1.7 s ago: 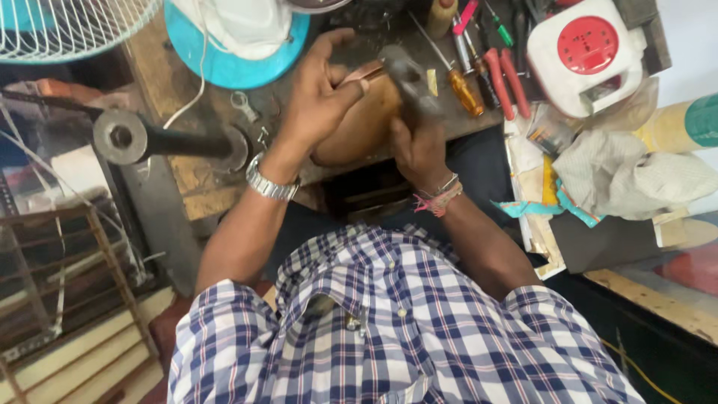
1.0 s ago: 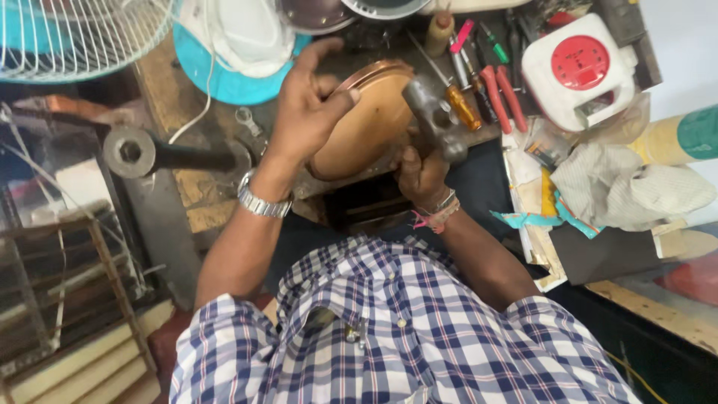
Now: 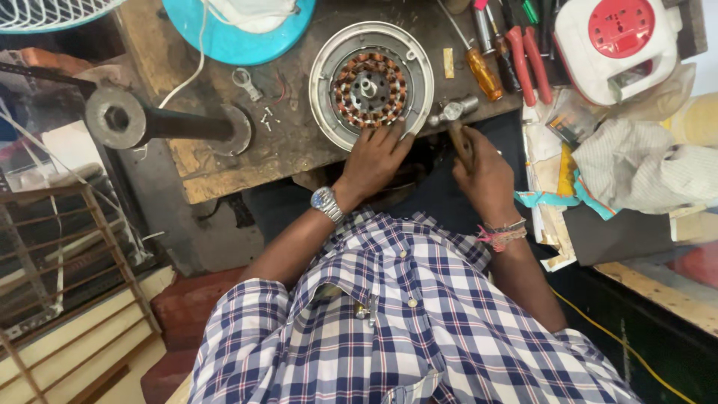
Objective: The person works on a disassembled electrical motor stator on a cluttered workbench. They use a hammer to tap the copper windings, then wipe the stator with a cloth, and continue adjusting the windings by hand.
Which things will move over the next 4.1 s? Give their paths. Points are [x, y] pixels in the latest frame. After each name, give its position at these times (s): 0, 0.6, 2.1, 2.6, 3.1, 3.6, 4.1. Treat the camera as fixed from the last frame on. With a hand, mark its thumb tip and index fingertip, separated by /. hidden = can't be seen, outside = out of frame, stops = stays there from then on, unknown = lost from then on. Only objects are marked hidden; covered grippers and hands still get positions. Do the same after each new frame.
ball-peen hammer with wooden handle: [459, 135] [465, 116] [474, 120] stops
left hand: [399, 151]/[407, 135] [369, 111]/[360, 79] [382, 86]/[367, 75] [384, 86]/[363, 82] [376, 86]/[357, 67] [309, 124]/[280, 104] [321, 125]/[272, 98]
right hand: [456, 162]/[468, 128] [468, 156]/[468, 143] [437, 179]/[434, 171] [438, 178]/[435, 170] [438, 178]/[436, 169] [507, 172]/[510, 166] [445, 161]/[445, 158]

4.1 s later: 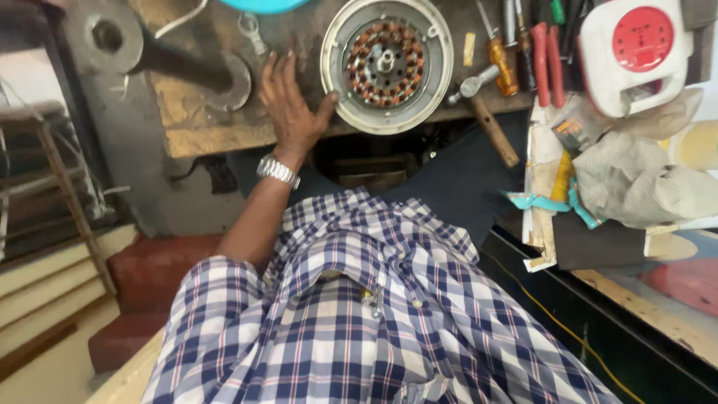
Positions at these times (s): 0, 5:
left hand: [333, 91]/[284, 52] [332, 76]/[313, 52]
right hand: [455, 151]/[455, 147] outside

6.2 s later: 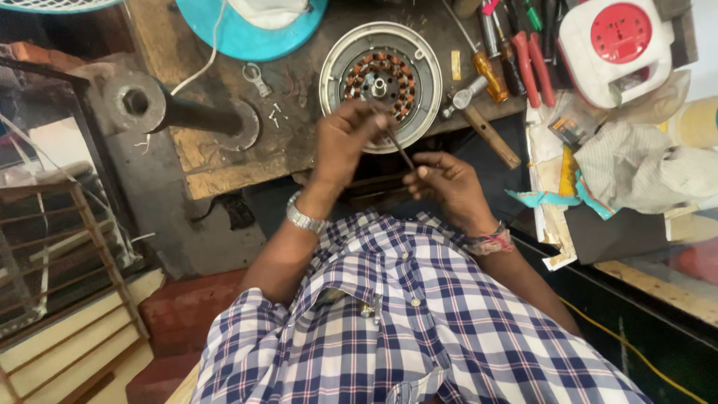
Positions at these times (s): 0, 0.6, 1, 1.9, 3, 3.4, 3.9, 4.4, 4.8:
ball-peen hammer with wooden handle: [480, 123] [480, 123] [480, 123] [467, 117] [472, 101] [480, 99] [441, 98] [446, 92] [447, 94]
left hand: [381, 118]/[384, 107] [398, 72]/[392, 62] [394, 79]/[388, 73] [389, 99]/[385, 78] [398, 94]/[394, 84] stops
right hand: [424, 172]/[417, 161] [421, 188]/[417, 179] [420, 187]/[416, 178] [472, 146]/[489, 117] [472, 148]/[491, 106] [475, 148]/[499, 109] [450, 142]/[456, 101] [454, 137]/[463, 95] [455, 137]/[465, 95]

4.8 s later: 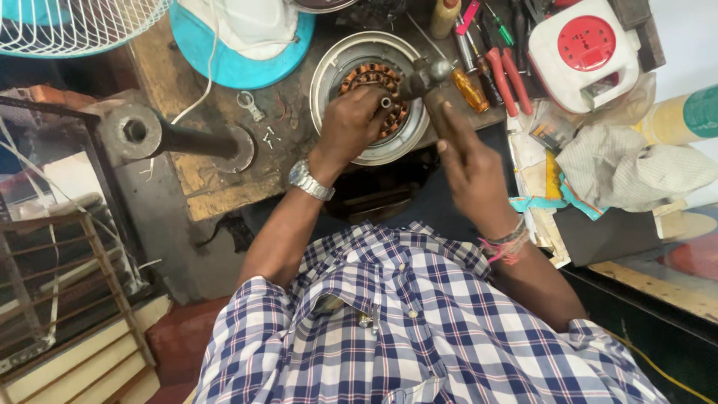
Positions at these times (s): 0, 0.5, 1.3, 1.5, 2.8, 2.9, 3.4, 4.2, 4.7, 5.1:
ball-peen hammer with wooden handle: [435, 105] [443, 104] [444, 99] [444, 100] [466, 123] [475, 138] [448, 123] [464, 126] [451, 112] [441, 108]
left hand: [387, 108]/[384, 95] [385, 104]/[382, 92] [387, 105]/[386, 94] [387, 102]/[385, 92] [384, 96]/[379, 86] [384, 95]/[381, 87] [380, 96]/[375, 85] [386, 102]/[384, 85] [395, 95]/[392, 87] [392, 95]/[391, 85]
right hand: [443, 146]/[450, 105] [448, 145]/[454, 104] [447, 147]/[455, 110] [448, 149]/[455, 114] [465, 178]/[480, 147] [465, 183]/[484, 150] [452, 168]/[463, 137] [456, 167]/[482, 129] [446, 154]/[463, 112] [440, 153]/[449, 115]

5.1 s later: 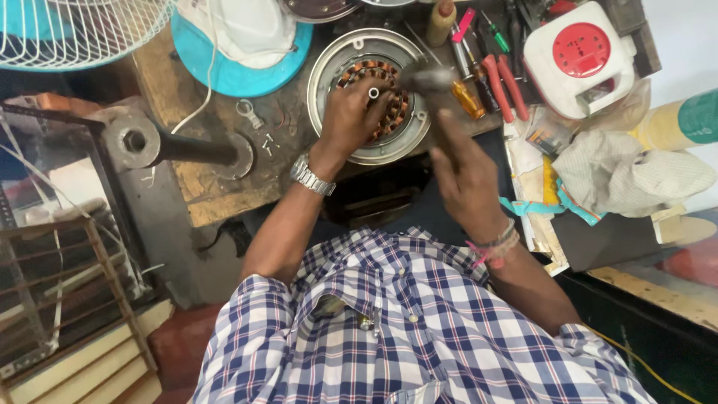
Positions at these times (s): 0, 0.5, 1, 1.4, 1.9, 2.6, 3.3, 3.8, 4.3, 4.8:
ball-peen hammer with wooden handle: [438, 108] [449, 97] [423, 116] [427, 100] [434, 88] [477, 84] [460, 136] [437, 120] stops
left hand: [390, 95]/[389, 86] [384, 89]/[382, 75] [378, 100]/[370, 80] [380, 106]/[377, 91] [380, 105]/[377, 92] [379, 102]/[376, 86] [367, 101]/[364, 86] [358, 140]/[314, 95] [376, 159]/[331, 100] [374, 151]/[333, 96]
right hand: [437, 152]/[446, 114] [452, 144]/[469, 105] [437, 157]/[450, 119] [449, 156]/[461, 118] [447, 147]/[459, 113] [466, 152]/[485, 111] [465, 172]/[469, 145] [445, 140]/[444, 120] [383, 83]/[384, 73] [478, 71]/[477, 66]

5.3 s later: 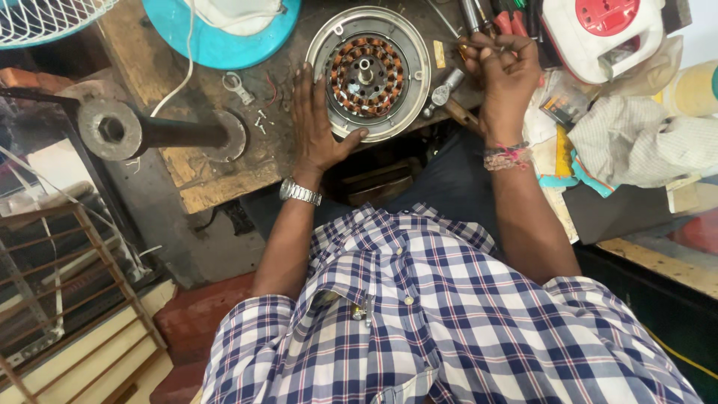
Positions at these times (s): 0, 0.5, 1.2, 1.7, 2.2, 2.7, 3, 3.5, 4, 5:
thin metal punch rod: [482, 46] [463, 48] [433, 50] stops
left hand: [368, 128]/[320, 74] [354, 110]/[318, 70] [333, 88]/[330, 80] [346, 123]/[345, 116] [341, 118]/[339, 111] [340, 118]/[338, 113] [339, 118]/[335, 113] [335, 117]/[330, 116] [350, 112]/[346, 109] [346, 118]/[333, 103]
right hand: [486, 50]/[498, 40] [462, 72]/[457, 57] [403, 140]/[402, 127] [382, 146]/[372, 128] [392, 77]/[400, 54] [401, 90]/[398, 84] [413, 92]/[410, 86] [419, 90]/[418, 80] [410, 93]/[412, 84] [400, 108]/[402, 96]

